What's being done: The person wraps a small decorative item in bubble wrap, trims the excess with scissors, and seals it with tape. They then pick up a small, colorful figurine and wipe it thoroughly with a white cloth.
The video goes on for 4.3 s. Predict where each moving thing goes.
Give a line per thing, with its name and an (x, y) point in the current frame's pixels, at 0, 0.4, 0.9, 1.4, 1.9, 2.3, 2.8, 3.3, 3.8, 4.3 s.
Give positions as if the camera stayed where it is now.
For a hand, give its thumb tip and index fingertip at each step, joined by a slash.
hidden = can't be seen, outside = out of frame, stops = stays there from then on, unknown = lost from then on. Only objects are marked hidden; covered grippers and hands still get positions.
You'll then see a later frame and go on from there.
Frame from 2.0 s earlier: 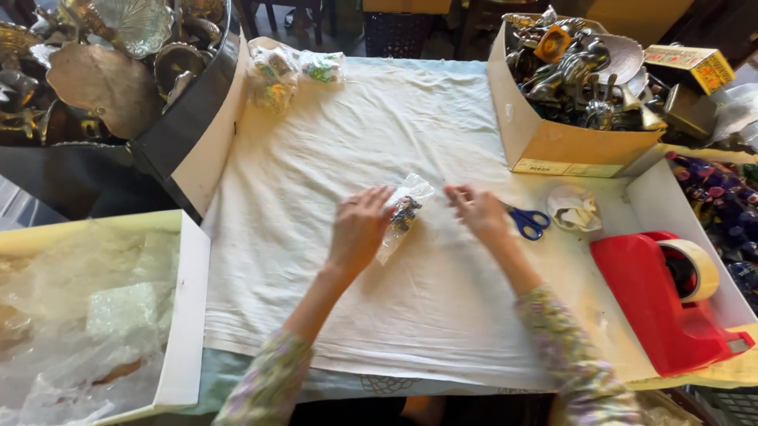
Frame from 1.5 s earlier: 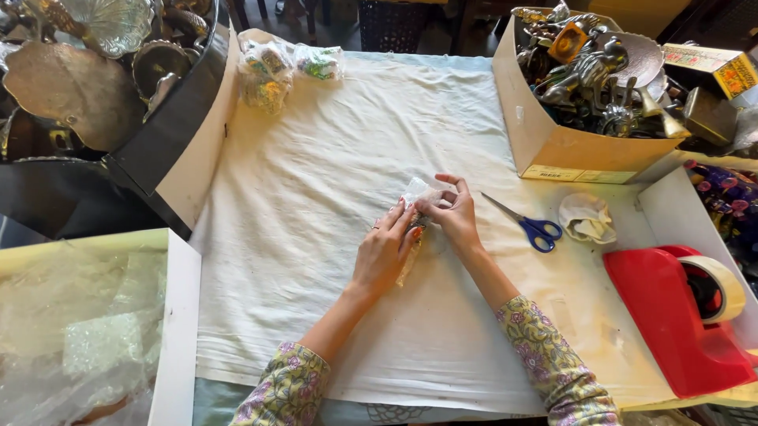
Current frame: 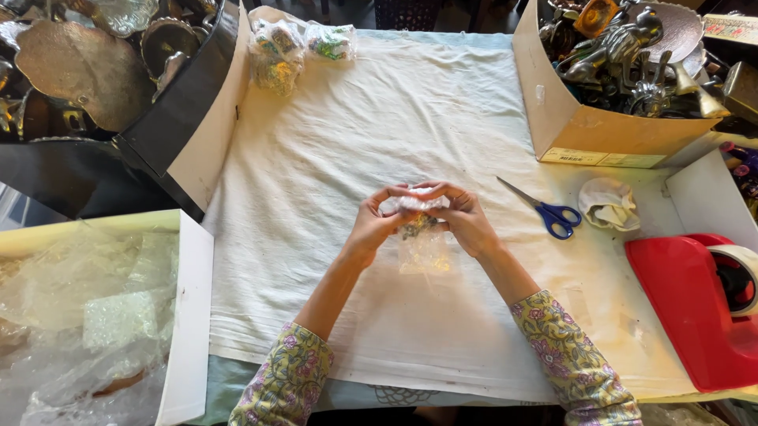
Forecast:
left hand: (414, 211)/(412, 201) (405, 194)/(401, 176) (402, 200)/(410, 195) (393, 203)/(406, 207) (408, 217)/(418, 210) (402, 216)/(420, 207) (392, 201)/(421, 193) (419, 234)/(425, 196) (417, 226)/(419, 186) (417, 229)/(418, 185)
right hand: (427, 210)/(424, 199) (425, 221)/(425, 217) (445, 206)/(436, 171) (421, 242)/(394, 231) (402, 248)/(411, 212) (409, 242)/(414, 218) (412, 230)/(418, 220) (415, 233)/(415, 216) (417, 225)/(420, 219) (421, 218)/(430, 178)

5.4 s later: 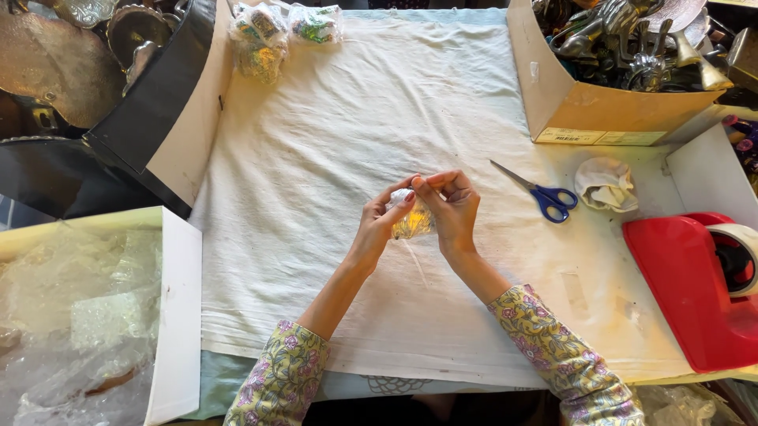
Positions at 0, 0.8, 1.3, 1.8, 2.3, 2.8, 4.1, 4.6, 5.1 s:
small bubble-wrapped ornament: (411, 214) (408, 206) (409, 212) (388, 191) (397, 203) stops
left hand: (410, 197)/(417, 180) (405, 195)/(413, 176) (411, 209)/(406, 172) (382, 188)/(385, 172) (390, 201)/(390, 181) (389, 203)/(389, 186) stops
right hand: (420, 181)/(430, 181) (419, 192)/(409, 177) (417, 199)/(409, 186) (628, 200)/(622, 177) outside outside outside outside outside

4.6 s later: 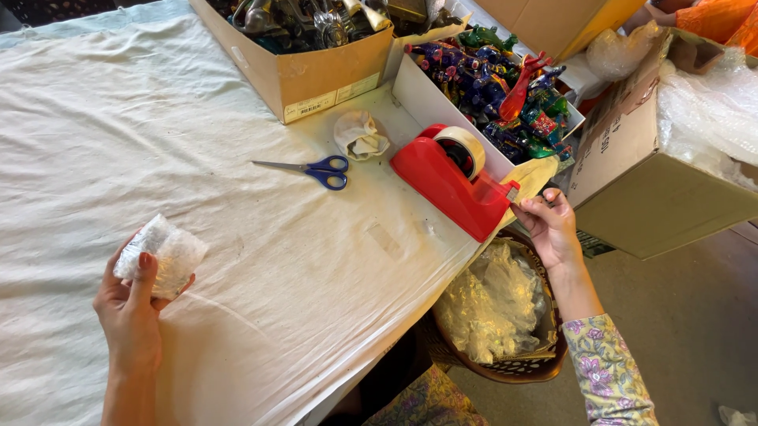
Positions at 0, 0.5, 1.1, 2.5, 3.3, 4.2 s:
small bubble-wrapped ornament: (162, 257) (161, 257) (161, 257) (165, 258) (184, 266) (185, 283)
strip of clear tape: (513, 202) (515, 205) (504, 222) (428, 236) (146, 268) (158, 272)
left hand: (146, 256)/(145, 234) (145, 257)/(143, 235) (144, 256)/(142, 235) (139, 259)/(144, 237) (151, 246)/(182, 248) (159, 246)/(191, 264)
right hand: (530, 204)/(549, 198) (535, 204)/(552, 202) (545, 202)/(515, 215) (444, 240)/(449, 240) (156, 271)/(156, 262) (165, 279)/(169, 258)

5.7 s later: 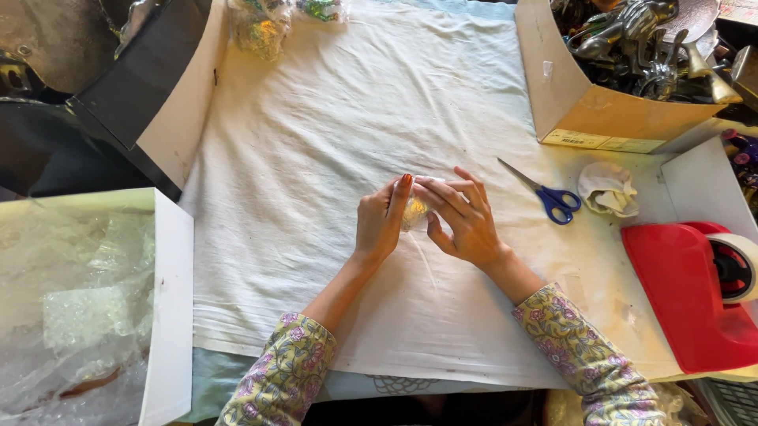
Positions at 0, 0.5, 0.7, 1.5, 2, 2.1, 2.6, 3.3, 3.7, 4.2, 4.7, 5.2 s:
small bubble-wrapped ornament: (413, 206) (416, 207) (420, 205) (437, 208) (432, 205) (429, 189) (435, 178) (431, 183) (439, 179) (430, 187) (442, 184) (433, 190)
left hand: (406, 176)/(416, 183) (403, 178)/(410, 185) (405, 177)/(412, 190) (421, 187)/(423, 193) (426, 193)/(427, 180) (428, 197)/(419, 165) (430, 192)/(388, 145) (428, 198)/(414, 162) (429, 196)/(423, 175) (424, 193)/(408, 173) (434, 203)/(431, 187) (431, 212)/(418, 190)
right hand: (432, 212)/(416, 188) (431, 226)/(419, 190) (440, 212)/(423, 184) (440, 195)/(432, 192) (469, 171)/(442, 183) (466, 175)/(433, 192) (452, 189)/(438, 192) (446, 196)/(436, 183) (449, 191)/(440, 186) (451, 191)/(444, 172) (459, 192)/(455, 177) (452, 192)/(444, 180)

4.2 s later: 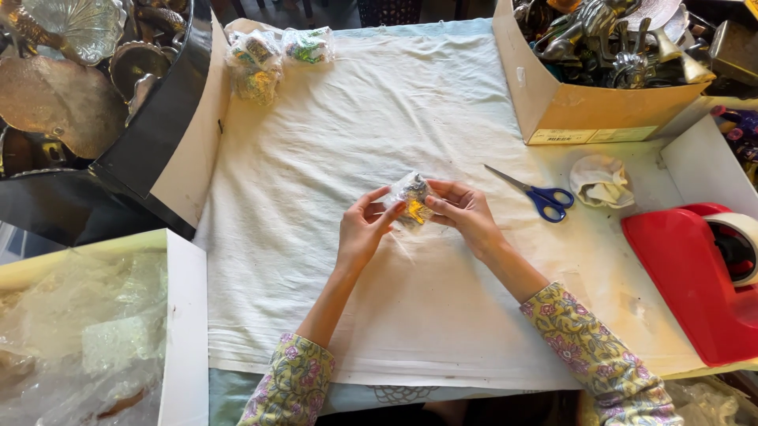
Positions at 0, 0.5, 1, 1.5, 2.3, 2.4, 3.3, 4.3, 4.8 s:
small bubble-wrapped ornament: (410, 200) (418, 196) (413, 203) (338, 127) (291, 54) (288, 55) (301, 68) stops
left hand: (403, 206)/(389, 189) (412, 215)/(410, 200) (412, 223)/(399, 204) (344, 136)/(333, 129) (294, 66)/(275, 57) (294, 66)/(276, 58) (357, 96)/(333, 70) (487, 234)/(475, 182) (441, 226)/(424, 185)
right hand: (429, 201)/(423, 184) (435, 202)/(432, 188) (431, 202)/(424, 191) (416, 212)/(417, 191) (403, 211)/(402, 192) (403, 211)/(402, 192) (411, 209)/(409, 194) (515, 144)/(481, 151) (474, 162)/(465, 161)

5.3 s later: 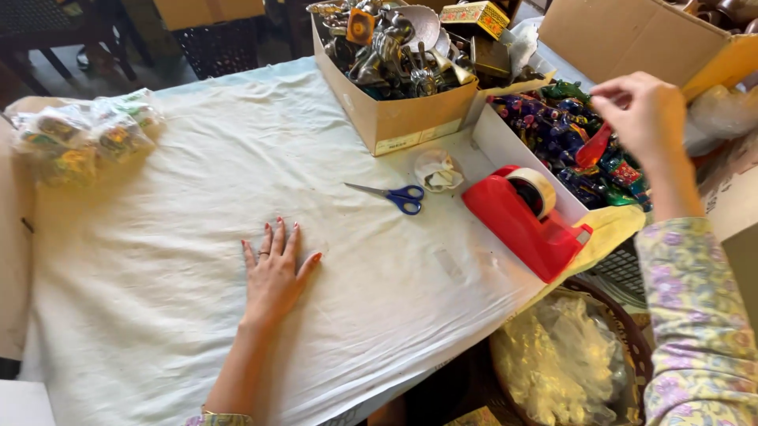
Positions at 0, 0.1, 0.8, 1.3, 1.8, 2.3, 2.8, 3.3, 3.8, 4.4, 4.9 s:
colorful painted animal figurine: hidden hidden (518, 100) (542, 104) (437, 162) (267, 254) (284, 230) (285, 230) (280, 248) (290, 253) (250, 245)
white wiping cloth: (437, 172) (437, 172) (437, 172) (437, 172) (437, 172) (437, 172) (460, 175) (449, 159) (265, 220) (333, 211) (322, 228)
left hand: (318, 257)/(293, 224) (319, 257)/(293, 224) (320, 259)/(296, 226) (320, 259)/(295, 226) (320, 255)/(293, 225) (219, 237)/(226, 220) (272, 229)/(263, 210) (265, 226)/(275, 214) (255, 230)/(271, 223) (263, 227)/(250, 220) (307, 236)/(287, 213)
right hand: (594, 97)/(597, 95) (600, 114)/(600, 110) (520, 134)/(530, 121) (550, 109)/(561, 101) (463, 110)/(451, 113) (247, 258)/(249, 244) (406, 185)/(408, 170) (447, 169)/(444, 142) (295, 242)/(271, 229) (343, 196)/(332, 186) (322, 210)/(331, 199)

